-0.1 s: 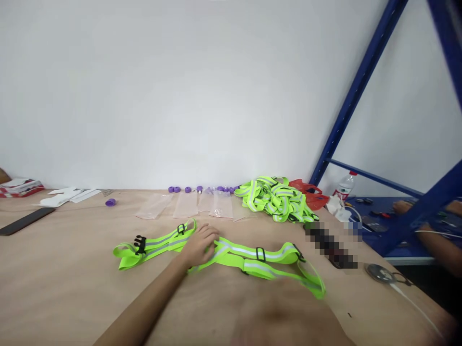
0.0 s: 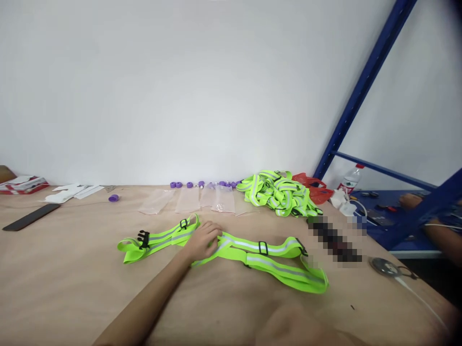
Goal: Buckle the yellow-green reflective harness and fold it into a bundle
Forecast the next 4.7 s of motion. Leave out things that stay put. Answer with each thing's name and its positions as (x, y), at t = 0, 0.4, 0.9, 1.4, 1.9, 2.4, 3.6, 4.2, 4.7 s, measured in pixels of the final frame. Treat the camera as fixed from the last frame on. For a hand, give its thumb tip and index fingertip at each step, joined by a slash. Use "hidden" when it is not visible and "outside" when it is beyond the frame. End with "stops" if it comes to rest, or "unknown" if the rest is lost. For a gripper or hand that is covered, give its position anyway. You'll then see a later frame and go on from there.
yellow-green reflective harness: (227, 246) (225, 247) (223, 246) (210, 243) (220, 238) (219, 242) (219, 224) (219, 227) (223, 239)
left hand: (216, 240)/(224, 238) (209, 233)/(216, 229) (208, 231)/(215, 230) (192, 220)/(195, 214) (192, 221)/(194, 222) (192, 217)/(192, 214) (176, 195)/(177, 184) (175, 206)/(174, 197) (198, 225)/(201, 219)

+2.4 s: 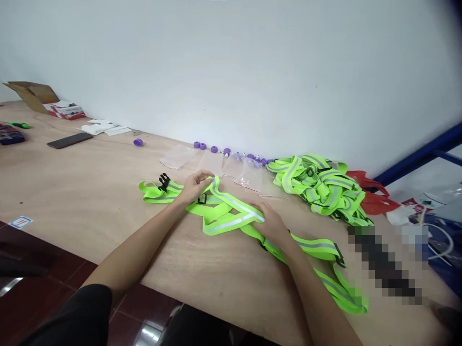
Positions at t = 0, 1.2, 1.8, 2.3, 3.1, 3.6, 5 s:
yellow-green reflective harness: (238, 215) (246, 198) (243, 200) (242, 213) (241, 212) (234, 208) (233, 209)
left hand: (214, 181)/(214, 178) (205, 146)/(208, 134) (199, 162)/(199, 152) (219, 191)/(222, 186) (217, 188)/(220, 181) (221, 190)/(227, 174) unknown
right hand: (252, 219)/(248, 205) (273, 209)/(278, 190) (289, 210)/(287, 200) (261, 215)/(262, 206) (256, 215)/(262, 220) (231, 229)/(232, 219) (216, 249)/(215, 233)

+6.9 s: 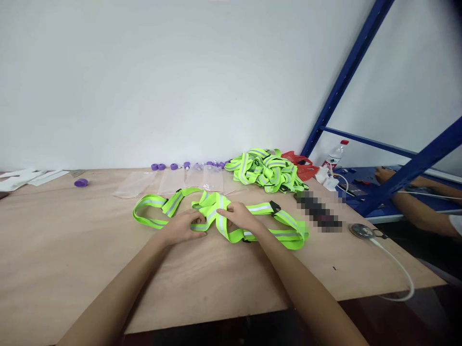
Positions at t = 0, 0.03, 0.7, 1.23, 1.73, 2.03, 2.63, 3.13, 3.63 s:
yellow-green reflective harness: (217, 210) (216, 211) (220, 218) (218, 221) (221, 211) (223, 212) (242, 218) (231, 213) (244, 220)
left hand: (205, 233)/(204, 226) (205, 232)/(203, 226) (212, 236)/(208, 237) (217, 251)/(214, 240) unknown
right hand: (217, 210)/(231, 218) (218, 210)/(231, 219) (249, 241)/(240, 233) (239, 252)/(234, 255) (228, 262)/(241, 273) (257, 239)/(251, 238) (224, 173)/(249, 178) (253, 157)/(264, 152) (305, 138)/(291, 155)

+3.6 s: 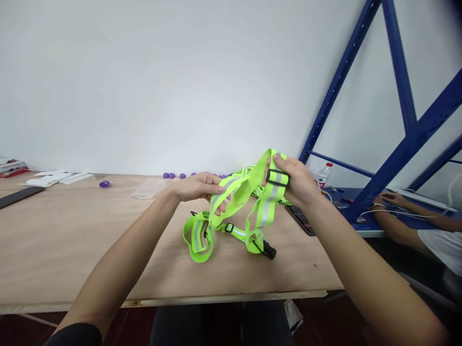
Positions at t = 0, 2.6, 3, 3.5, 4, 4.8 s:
yellow-green reflective harness: (238, 200) (243, 195) (243, 215) (243, 214) (229, 215) (223, 214)
left hand: (226, 191)/(228, 199) (153, 126)/(167, 124) (160, 174)/(171, 166) (180, 181)/(169, 182) (155, 104)/(163, 114) (193, 178)/(194, 171)
right hand: (270, 155)/(267, 165) (299, 138)/(302, 125) (297, 144)/(295, 130) (299, 142)/(294, 131) (295, 135)/(290, 132) (248, 188)/(245, 188)

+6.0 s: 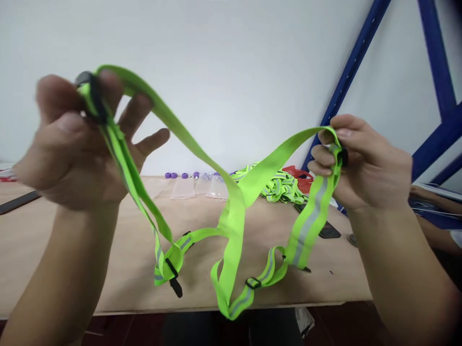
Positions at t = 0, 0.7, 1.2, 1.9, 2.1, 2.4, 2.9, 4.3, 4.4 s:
yellow-green reflective harness: (232, 216) (226, 223) (226, 218) (223, 222) stops
left hand: (99, 120)/(78, 88) (200, 179)/(199, 176) (208, 220)/(213, 217) (178, 247)/(186, 241) (173, 253)/(180, 243) (163, 250)/(170, 239) (226, 268)/(243, 245) (254, 265)/(248, 248) (256, 268)/(257, 247)
right hand: (329, 131)/(328, 123) (245, 175)/(242, 174) (257, 204)/(253, 204) (238, 255)/(222, 249) (249, 253)/(231, 251) (248, 243)/(240, 244) (287, 232)/(284, 232) (287, 253)/(283, 249) (303, 256)/(301, 250)

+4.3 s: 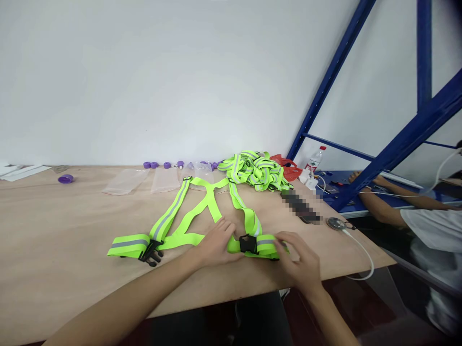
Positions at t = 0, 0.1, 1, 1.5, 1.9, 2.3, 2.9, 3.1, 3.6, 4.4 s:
left hand: (243, 257)/(238, 240) (246, 259)/(246, 238) (236, 249)/(242, 239) (228, 248)/(239, 238) (223, 249)/(231, 236) (220, 248)/(226, 231) (135, 259)/(136, 234) (142, 252)/(149, 234) (137, 253)/(141, 226) (139, 260)/(150, 241)
right hand: (277, 243)/(273, 239) (291, 244)/(289, 238) (282, 243)/(278, 225) (273, 250)/(263, 243) (272, 248)/(265, 243) (273, 249)/(265, 242) (164, 267)/(169, 243) (152, 260)/(156, 241) (186, 240)/(182, 226) (195, 248)/(189, 239)

